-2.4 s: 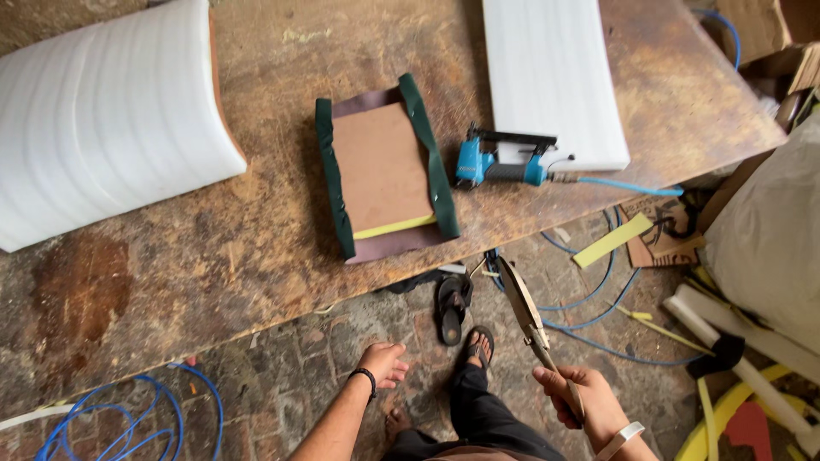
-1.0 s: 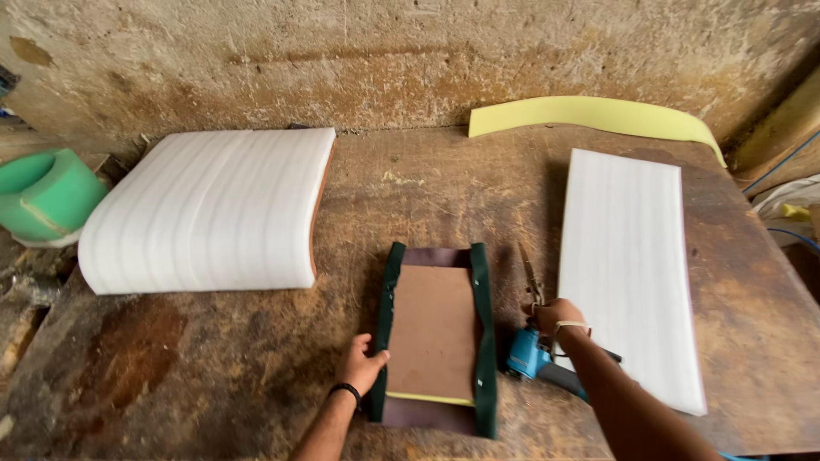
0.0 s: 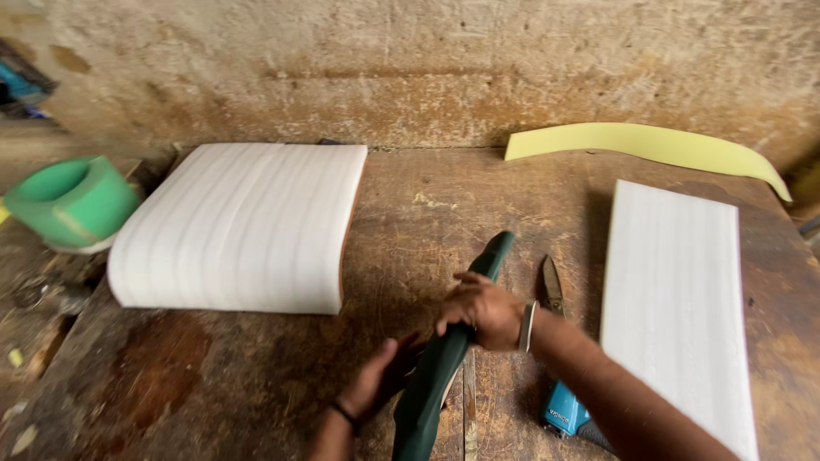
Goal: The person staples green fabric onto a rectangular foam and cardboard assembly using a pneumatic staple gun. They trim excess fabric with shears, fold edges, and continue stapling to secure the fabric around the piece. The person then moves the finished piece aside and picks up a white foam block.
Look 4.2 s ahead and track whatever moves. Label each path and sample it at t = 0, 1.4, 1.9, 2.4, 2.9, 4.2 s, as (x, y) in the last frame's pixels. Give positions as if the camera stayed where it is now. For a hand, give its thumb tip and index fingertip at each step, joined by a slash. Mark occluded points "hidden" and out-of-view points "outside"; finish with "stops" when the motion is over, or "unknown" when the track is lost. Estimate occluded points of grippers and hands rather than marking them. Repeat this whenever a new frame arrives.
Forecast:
board and foam panel wrapped in green fabric: (446, 352) (515, 394) (529, 398) (539, 389) (551, 378) (564, 380)
blue pneumatic staple gun: (573, 415) (573, 415) (645, 424) (576, 328) (566, 326) (594, 405)
left hand: (399, 345)/(419, 343) (537, 382)/(505, 333) (540, 383)/(522, 321) (550, 365)/(533, 305) (560, 359)/(544, 290) (590, 350)/(556, 299)
right hand: (446, 340)/(437, 337) (535, 348)/(517, 348) outside/(671, 412) (639, 368)/(637, 357) (629, 355)/(630, 348) (674, 448)/(675, 441)

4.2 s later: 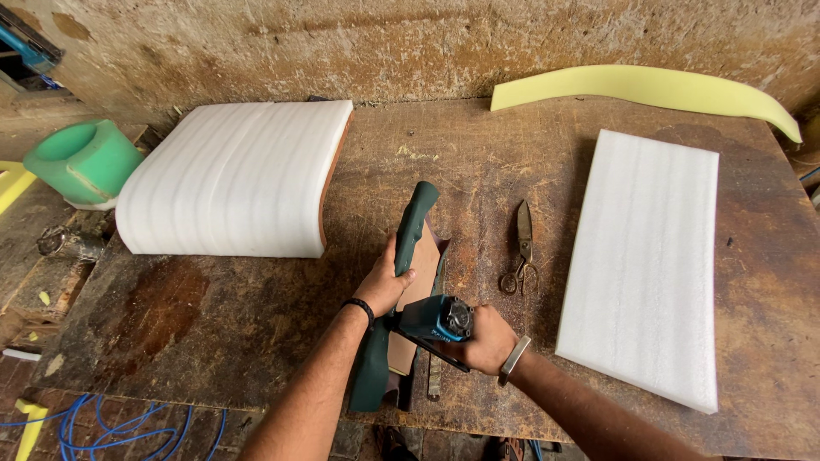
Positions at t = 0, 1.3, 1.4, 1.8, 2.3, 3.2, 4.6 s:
board and foam panel wrapped in green fabric: (400, 301) (390, 343) (394, 341) (402, 333) (391, 328) (387, 332) (388, 322)
large metal shears: (524, 251) (544, 252) (534, 253) (421, 305) (377, 294) (374, 294) (307, 313)
blue pneumatic staple gun: (438, 327) (515, 351) stops
left hand: (413, 272)/(392, 229) (349, 346)/(337, 345) (353, 344)/(340, 343) (326, 303)/(326, 278) (314, 289)/(332, 284) (320, 292)/(324, 289) (303, 291)/(295, 282)
right hand: (444, 345)/(454, 342) (519, 265)/(534, 276) (512, 268)/(530, 284) (439, 335)/(457, 320) (391, 315)/(414, 303) (390, 316)/(405, 300) (321, 314)/(326, 343)

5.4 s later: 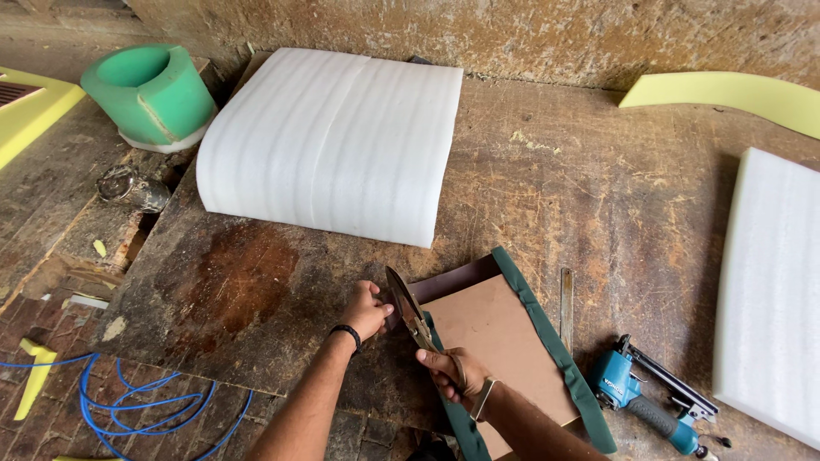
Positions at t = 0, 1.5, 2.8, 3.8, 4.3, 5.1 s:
board and foam panel wrapped in green fabric: (502, 356) (496, 411) (495, 416) (468, 441) (468, 449) (474, 453)
large metal shears: (423, 336) (455, 410) (464, 400) (525, 394) (537, 405) (530, 395)
left hand: (387, 307)/(376, 292) (458, 306)/(452, 313) (451, 314)/(442, 321) (474, 330)/(465, 328) (472, 331)/(464, 337) (472, 337)/(466, 342)
right hand: (419, 348)/(443, 373) (446, 419)/(453, 450) (463, 421)/(466, 455) (553, 396)/(555, 435) (561, 408)/(566, 442) (549, 401)/(559, 427)

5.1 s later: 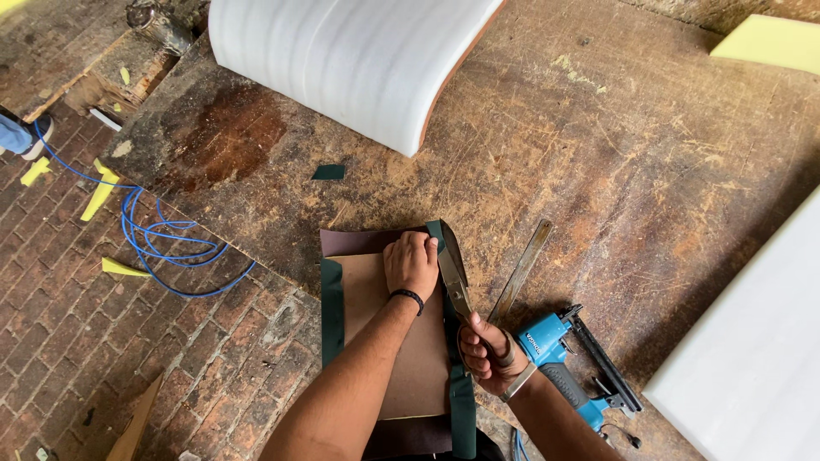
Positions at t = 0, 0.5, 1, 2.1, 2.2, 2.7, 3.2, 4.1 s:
board and foam panel wrapped in green fabric: (395, 339) (395, 339) (394, 341) (381, 308) (371, 276) (360, 266) (359, 270) (353, 276)
large metal shears: (461, 302) (461, 287) (451, 283) (481, 332) (482, 339) (484, 401) (471, 449) (449, 416)
left hand: (433, 238)/(426, 242) (432, 238)/(427, 240) (430, 245)/(426, 246) (343, 293)/(334, 291) (329, 265)/(316, 272) (438, 335)/(421, 354) (438, 334)/(435, 341) (427, 333)/(427, 338)
right hand: (476, 312)/(477, 341) (464, 299)/(478, 325) (460, 296)/(469, 326) (479, 356)/(496, 381) (481, 367)/(497, 392) (493, 440)/(493, 456) outside (457, 441)/outside

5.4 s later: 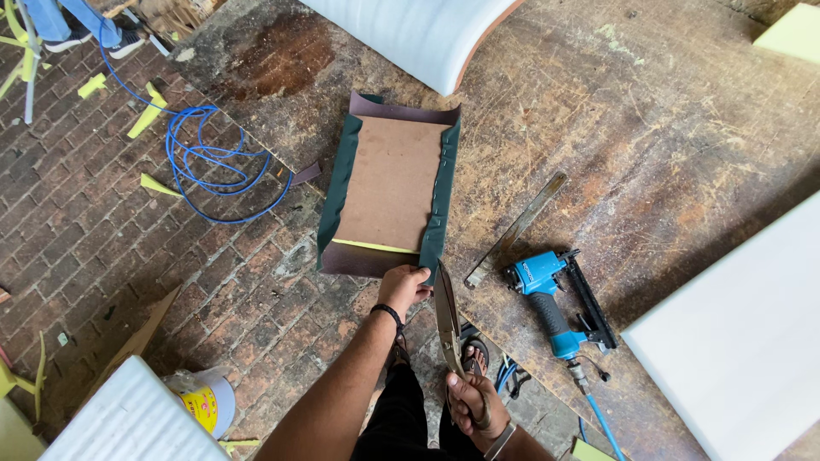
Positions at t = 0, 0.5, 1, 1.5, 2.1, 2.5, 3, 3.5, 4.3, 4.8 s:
board and foam panel wrapped in green fabric: (391, 186) (384, 190) (380, 189) (383, 191) (387, 207) (358, 197) (365, 201) (367, 201) stops
large metal shears: (451, 348) (448, 341) (406, 299) (396, 269) (341, 221) (305, 193) (308, 182) (314, 179) (313, 181) (325, 187)
green fabric scrap: hidden hidden (379, 286) (321, 271) hidden hidden hidden hidden hidden hidden
left hand: (426, 271)/(427, 277) (407, 277)/(408, 281) (377, 281)/(382, 287) (339, 274)/(332, 278) (332, 176)/(329, 174) (307, 159)/(310, 140) (316, 155)/(320, 157) stops
right hand: (450, 371)/(463, 400) (464, 364)/(475, 389) (445, 312)/(451, 340) (423, 282)/(437, 303) (383, 240)/(398, 269) (350, 217)/(351, 251) (337, 216)/(356, 240) (346, 211)/(367, 236) (344, 214)/(365, 238) (351, 228)/(366, 249)

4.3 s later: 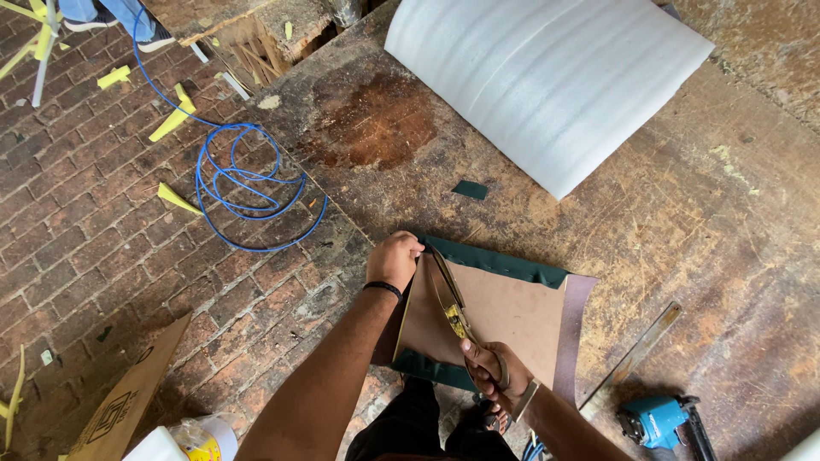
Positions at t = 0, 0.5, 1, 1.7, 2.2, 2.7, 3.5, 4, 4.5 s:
board and foam panel wrapped in green fabric: (484, 320) (483, 322) (477, 327) (475, 328) (474, 328) (477, 329) (476, 325) (480, 315) (601, 308)
large metal shears: (457, 320) (459, 318) (468, 261) (444, 257) (444, 251) (596, 268) (658, 290) (661, 297) (661, 297)
purple-backed fabric scrap: hidden hidden hidden hidden (416, 199) (398, 195) stops
left hand: (415, 247)/(420, 249) (413, 249)/(417, 249) (419, 229)/(421, 234) (419, 219)/(421, 219) (420, 200)/(417, 186) (407, 279)/(392, 274) (380, 279)/(381, 275) (409, 283)/(403, 293) (656, 287)/(625, 294)
right hand: (463, 338)/(481, 367) (461, 348)/(473, 371) (479, 299)/(506, 279) (448, 290)/(478, 279) (445, 281)/(469, 283) (583, 293)/(603, 308) (633, 313)/(660, 304) (531, 344)/(540, 326) (671, 279)/(633, 305)

